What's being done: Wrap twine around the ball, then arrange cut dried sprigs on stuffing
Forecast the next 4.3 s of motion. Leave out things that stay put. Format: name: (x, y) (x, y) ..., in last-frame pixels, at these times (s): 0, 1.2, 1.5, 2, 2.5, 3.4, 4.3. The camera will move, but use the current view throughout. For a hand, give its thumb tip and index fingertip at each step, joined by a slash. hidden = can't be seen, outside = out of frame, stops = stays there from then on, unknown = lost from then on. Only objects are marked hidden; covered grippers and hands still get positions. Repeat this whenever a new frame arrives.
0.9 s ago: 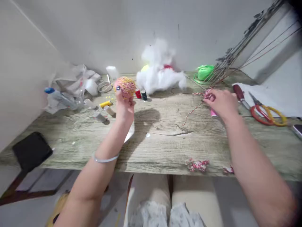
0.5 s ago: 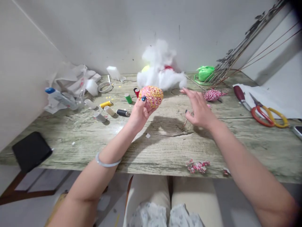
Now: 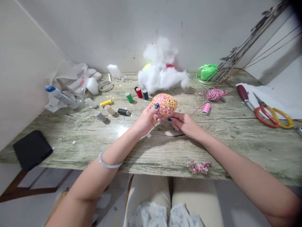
pink and yellow twine-wrapped ball: (165, 105) (176, 125) (167, 107) (167, 115) (171, 114) (169, 119) (164, 106)
pink thread spool: (207, 109) (208, 109) (209, 111) (202, 107) (204, 110) hidden (217, 118)
left hand: (160, 105)/(164, 102) (172, 132)/(175, 118) (164, 109)/(163, 102) (169, 122)/(166, 109) (164, 121)/(168, 105) (171, 125)/(170, 112) (165, 112)/(157, 105)
right hand: (169, 120)/(163, 119) (177, 111)/(180, 119) (175, 120)/(172, 120) (177, 113)/(177, 119) (177, 114)/(174, 116) (179, 109)/(180, 115) (174, 118)/(170, 118)

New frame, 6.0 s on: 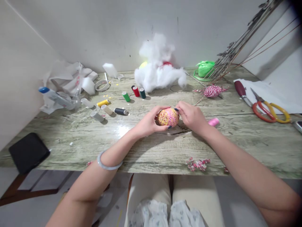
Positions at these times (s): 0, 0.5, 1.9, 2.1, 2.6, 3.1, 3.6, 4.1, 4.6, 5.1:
pink and yellow twine-wrapped ball: (168, 118) (171, 115) (156, 103) (152, 101) (157, 102) (157, 102) (161, 109) (174, 125) (168, 111) (158, 106)
pink thread spool: (214, 122) hidden (227, 137) (227, 137) (227, 137) (227, 137) (227, 137) (227, 137) (227, 137) hidden
left hand: (170, 128)/(171, 109) (171, 126)/(168, 111) (157, 104)/(154, 101) (152, 100)/(151, 98) (152, 101)/(159, 100) (154, 101)/(158, 100) (166, 117)/(163, 101) (172, 137)/(178, 118) (169, 120)/(169, 102) (166, 114)/(156, 102)

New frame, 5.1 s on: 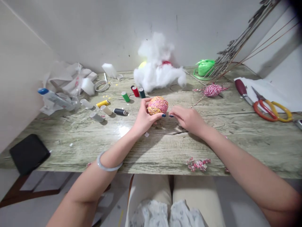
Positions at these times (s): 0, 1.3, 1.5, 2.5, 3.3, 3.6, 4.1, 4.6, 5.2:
pink and yellow twine-wrapped ball: (158, 106) (159, 104) (155, 105) (171, 118) (162, 111) (163, 112) (176, 129) (179, 126) (155, 102)
pink thread spool: hidden hidden (204, 114) (203, 94) (198, 101) (196, 104) hidden hidden (186, 105)
left hand: (166, 114)/(155, 102) (160, 109)/(160, 98) (159, 106)/(153, 98) (172, 130)/(172, 111) (168, 118)/(161, 105) (168, 124)/(165, 103) (174, 141)/(178, 118) (177, 143)/(179, 114) (159, 105)/(154, 98)
right hand: (172, 115)/(169, 118) (175, 114)/(170, 115) (174, 117)/(168, 118) (176, 113)/(172, 112) (177, 112)/(171, 114) (172, 117)/(173, 121) (172, 110)/(173, 113) (172, 112)/(174, 109) (172, 114)/(168, 116)

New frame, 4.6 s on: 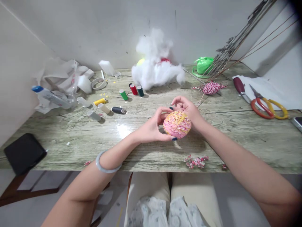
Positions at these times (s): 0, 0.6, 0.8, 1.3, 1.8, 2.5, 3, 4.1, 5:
pink and yellow twine-wrapped ball: (177, 124) (153, 100) (150, 102) (161, 115) (168, 120) (148, 97) (136, 93) (151, 101) (173, 127)
pink thread spool: hidden (184, 103) (180, 104) (179, 117) (173, 119) (167, 122) (170, 120) hidden hidden
left hand: (175, 141)/(177, 112) (157, 103)/(152, 95) (157, 104)/(149, 98) (168, 125)/(162, 108) (172, 133)/(169, 112) (153, 101)/(150, 92) (137, 92)/(134, 85) (154, 101)/(149, 94) (171, 140)/(176, 119)
right hand: (170, 110)/(172, 107) (170, 112)/(166, 114) (170, 113)/(166, 114) (171, 106)/(171, 115) (170, 107)/(164, 107) (169, 111)/(165, 112) (173, 104)/(171, 110) (168, 114)/(164, 117) (173, 109)/(172, 115)

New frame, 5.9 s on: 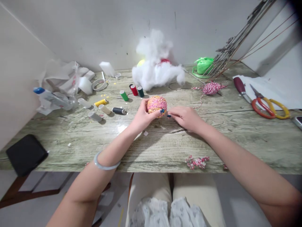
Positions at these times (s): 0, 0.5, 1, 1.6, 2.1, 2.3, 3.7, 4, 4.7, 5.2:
pink and yellow twine-wrapped ball: (157, 106) (168, 122) (170, 115) (159, 111) (174, 127) (174, 125) (172, 125) (167, 114) (162, 114) (173, 125)
pink thread spool: hidden hidden (199, 94) (188, 100) (190, 101) (188, 101) (163, 105) (163, 99) (170, 103) (170, 105)
left hand: (162, 111)/(154, 101) (170, 133)/(172, 112) (172, 129)/(170, 106) (167, 123)/(160, 102) (172, 142)/(176, 112) (172, 140)/(174, 107) (171, 138)/(175, 108) (170, 126)/(167, 103) (167, 126)/(160, 108) (173, 140)/(173, 115)
right hand: (170, 116)/(166, 118) (174, 108)/(173, 114) (173, 116)/(168, 116) (170, 113)/(171, 119) (173, 108)/(175, 115) (173, 108)/(174, 114) (172, 109)/(173, 115) (172, 114)/(167, 114) (171, 113)/(171, 117) (172, 109)/(174, 114)

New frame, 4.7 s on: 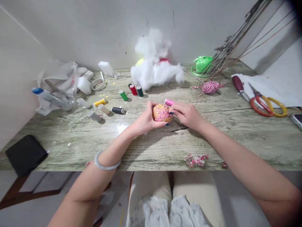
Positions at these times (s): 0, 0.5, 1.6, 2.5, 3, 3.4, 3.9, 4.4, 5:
pink and yellow twine-wrapped ball: (162, 113) (172, 124) (157, 106) (151, 102) (149, 103) (163, 114) (169, 117) (167, 112) (165, 114)
pink thread spool: (169, 102) (169, 104) (162, 118) (161, 115) (161, 115) hidden hidden hidden hidden
left hand: (167, 124)/(160, 107) (172, 138)/(172, 114) (159, 107)/(155, 96) (146, 95)/(150, 100) (143, 93)/(151, 102) (166, 115)/(158, 110) (168, 127)/(164, 112) (166, 122)/(166, 102) (166, 125)/(165, 105)
right hand: (170, 111)/(170, 116) (171, 107)/(174, 113) (168, 115)/(166, 117) (168, 114)/(166, 117) (168, 114)/(166, 117) (174, 105)/(169, 111) (169, 106)/(164, 106) (169, 107)/(164, 107) (168, 109)/(164, 112)

